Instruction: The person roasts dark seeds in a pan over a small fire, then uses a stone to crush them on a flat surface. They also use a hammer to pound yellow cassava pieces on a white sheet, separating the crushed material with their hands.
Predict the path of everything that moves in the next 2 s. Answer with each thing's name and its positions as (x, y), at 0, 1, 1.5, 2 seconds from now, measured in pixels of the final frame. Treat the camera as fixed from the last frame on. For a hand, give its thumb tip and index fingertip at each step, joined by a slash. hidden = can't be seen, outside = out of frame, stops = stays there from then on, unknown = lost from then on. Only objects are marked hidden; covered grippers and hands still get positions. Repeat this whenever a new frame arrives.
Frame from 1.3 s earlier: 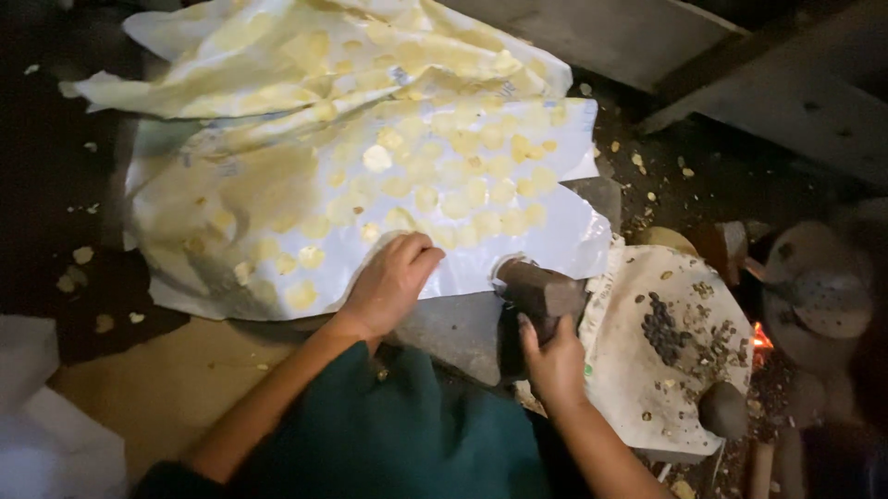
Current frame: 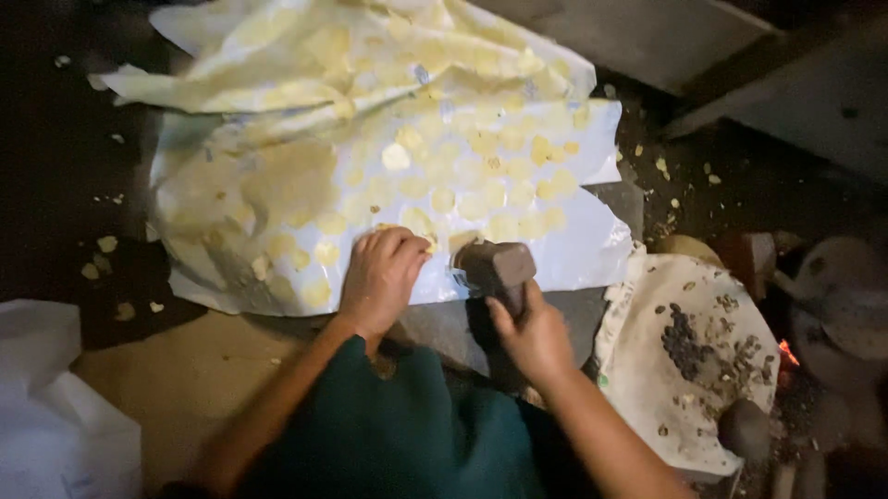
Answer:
dark square-headed hammer: (499, 273) (503, 225) (437, 249) (433, 237)
left hand: (426, 251)/(426, 242) (414, 256)/(413, 227) (359, 234)/(354, 206) (320, 143)/(336, 110)
right hand: (492, 299)/(519, 285) (487, 279)/(517, 257) (439, 295)/(466, 278) (435, 273)/(462, 256)

